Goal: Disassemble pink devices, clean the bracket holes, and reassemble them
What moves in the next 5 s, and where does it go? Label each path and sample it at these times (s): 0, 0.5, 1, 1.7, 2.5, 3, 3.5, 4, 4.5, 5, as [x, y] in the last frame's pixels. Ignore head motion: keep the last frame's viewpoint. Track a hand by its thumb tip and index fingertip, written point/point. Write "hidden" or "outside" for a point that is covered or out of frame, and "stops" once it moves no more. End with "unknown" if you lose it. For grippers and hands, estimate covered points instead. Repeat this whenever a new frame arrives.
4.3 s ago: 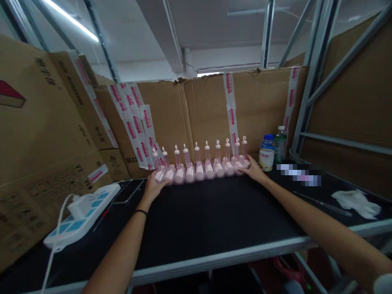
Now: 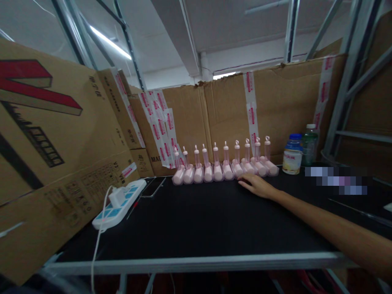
pink lint roller bracket: [178, 176] [178, 176] [178, 176] [178, 174] [175, 201] [219, 189] [225, 184] [226, 184] [227, 185] [225, 181]
white lint roll: hidden hidden hidden hidden [177, 206] [220, 194] [225, 188] [226, 189] [227, 188] [222, 185]
translucent pink roller handle: [177, 159] [177, 159] [177, 159] [175, 160] [169, 181] [213, 171] [219, 164] [224, 166] [227, 165] [241, 166]
right hand: [241, 184]/[238, 182] [241, 184]/[239, 182] [242, 183]/[239, 181] [241, 184]/[238, 182] [241, 184]/[238, 183] [229, 178]/[226, 173] [224, 179]/[226, 178] [229, 184]/[229, 181] [229, 184]/[229, 181] [230, 180]/[229, 177]

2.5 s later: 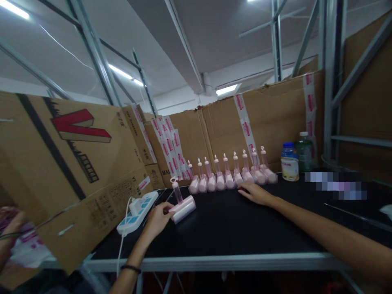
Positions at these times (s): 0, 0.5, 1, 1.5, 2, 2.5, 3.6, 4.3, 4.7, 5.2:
pink lint roller bracket: [183, 207] [219, 196] [224, 192] [226, 192] [227, 193] [224, 189] [224, 179] [222, 210] [224, 211] [226, 208]
white lint roll: [184, 212] [220, 201] [225, 196] [226, 196] [227, 196] [222, 193] [221, 183] [220, 207] [221, 207] [222, 204]
translucent purple roller cover: hidden hidden hidden hidden hidden hidden [216, 208] [189, 227] stops
translucent pink roller handle: [177, 191] [214, 180] [219, 175] [224, 175] [226, 175] [238, 176] [238, 171] [234, 205] [236, 206] [238, 208]
left hand: [174, 212]/[176, 209] [209, 198]/[211, 194] [223, 196]/[220, 182] [224, 203]/[220, 191] [224, 202]/[221, 191] [217, 189]/[217, 184] [218, 180]/[214, 174] [229, 199]/[224, 194] stops
right hand: [240, 192]/[238, 191] [227, 186]/[225, 182] [223, 188]/[225, 187] [228, 192]/[229, 189] [228, 192]/[228, 189] [228, 188]/[228, 185] [229, 180]/[228, 178] [216, 194]/[225, 192] [213, 198]/[220, 201] [216, 196]/[223, 198]

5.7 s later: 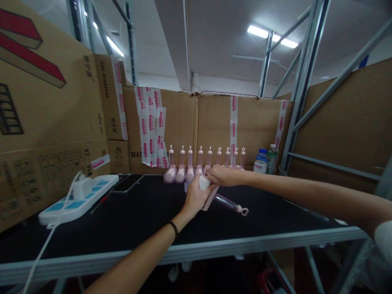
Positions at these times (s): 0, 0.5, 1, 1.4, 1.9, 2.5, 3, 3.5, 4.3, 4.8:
pink lint roller bracket: [211, 196] [214, 195] [216, 195] [222, 202] stops
white lint roll: [203, 189] [193, 187] [184, 201] [183, 204] [183, 206] [182, 206] [171, 207] [172, 207] [171, 209] [169, 208]
round pink end cap: [204, 182] [191, 177] [185, 190] [183, 191] [182, 191] [181, 191] [171, 193] [173, 192] [171, 187] [191, 206]
translucent pink roller handle: [230, 204] [234, 203] [239, 195] [237, 196] [234, 198] stops
left hand: [216, 186]/[208, 183] [203, 177]/[197, 178] [190, 197]/[185, 192] [191, 202]/[185, 199] [190, 206]/[188, 197] [190, 206]/[187, 196] [178, 208]/[175, 197] [179, 209]/[176, 198] [177, 210]/[175, 198] [174, 209]/[172, 200]
right hand: [209, 181]/[213, 184] [208, 180]/[214, 183] [221, 218]/[222, 207] [210, 194]/[207, 191] unknown

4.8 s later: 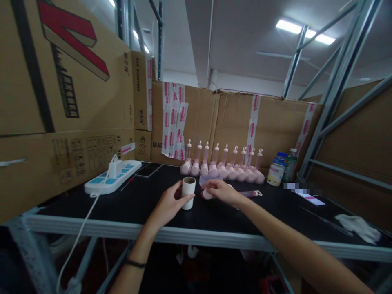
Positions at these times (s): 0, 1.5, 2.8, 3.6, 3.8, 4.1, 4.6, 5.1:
pink lint roller bracket: [237, 196] [237, 196] [237, 196] [237, 196] [237, 196] [237, 196] [241, 185] [247, 207]
white lint roll: [188, 193] [179, 182] [179, 189] [182, 189] [181, 189] [180, 187] stops
round pink end cap: [207, 194] hidden [196, 209] [207, 201] stops
left hand: [194, 194]/[191, 186] [179, 180]/[179, 177] [185, 191]/[180, 185] [186, 193]/[181, 189] [186, 195]/[180, 189] [183, 196]/[178, 190] [179, 184]/[158, 167] [246, 223]/[237, 191]
right hand: [205, 189]/[203, 187] [193, 192]/[189, 185] [197, 219]/[194, 198] [206, 203]/[206, 192] [208, 201]/[208, 190] [237, 185]/[229, 182] [249, 192]/[243, 185] [242, 219]/[234, 207]

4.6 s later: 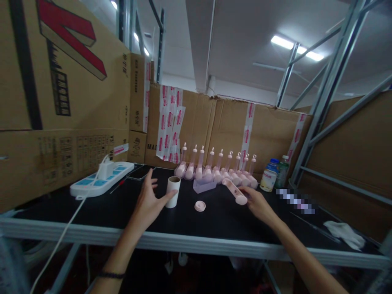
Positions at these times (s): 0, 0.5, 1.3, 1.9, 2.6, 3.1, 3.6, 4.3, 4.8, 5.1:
pink lint roller bracket: [235, 191] [243, 212] [238, 220] [224, 219] [232, 227] [231, 221] [245, 209] [245, 224] [247, 228] [247, 228]
clear-handled screwdriver: [317, 229] [317, 229] [317, 229] [314, 222] [322, 202] [315, 223] [300, 196] [289, 193] [284, 195] [281, 195]
left hand: [171, 189]/[151, 171] [237, 230]/[229, 197] [234, 232]/[236, 233] [223, 226]/[223, 224] [233, 242]/[226, 236] [234, 228]/[229, 221] [232, 231]/[232, 204] [248, 241]/[241, 249] [258, 242]/[244, 247] [252, 242]/[245, 244]
right hand: [242, 197]/[236, 191] [234, 226]/[226, 213] [241, 242]/[237, 212] [317, 220]/[319, 215] [319, 201]/[327, 196] [343, 229]/[331, 216] [325, 186]/[310, 189] [317, 174]/[300, 183] [312, 176]/[292, 182] [308, 175]/[290, 182]

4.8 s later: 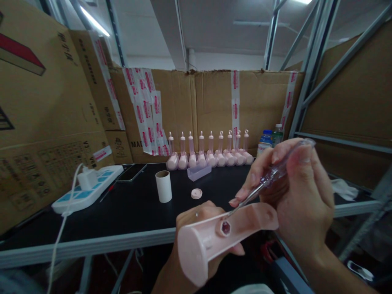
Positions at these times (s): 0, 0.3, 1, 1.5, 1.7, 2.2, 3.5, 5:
pink lint roller bracket: [225, 231] [225, 230] [226, 231] [227, 229] [226, 228] [227, 226] [226, 222] [210, 203]
clear-handled screwdriver: [269, 177] [266, 177] [255, 180] [254, 179] [251, 180] [251, 179] [253, 178] hidden
left hand: [243, 240]/[233, 240] [236, 241]/[233, 237] [242, 245]/[226, 250] [248, 244]/[230, 242] [247, 245]/[228, 241] [247, 241]/[230, 238] [239, 235]/[236, 235] [216, 213]/[212, 217]
right hand: [302, 148]/[277, 161] [296, 149]/[274, 161] [273, 147]/[259, 161] [268, 146]/[258, 161] [266, 146]/[254, 160] [261, 147]/[252, 161] [270, 147]/[258, 161] [226, 226]/[219, 206]

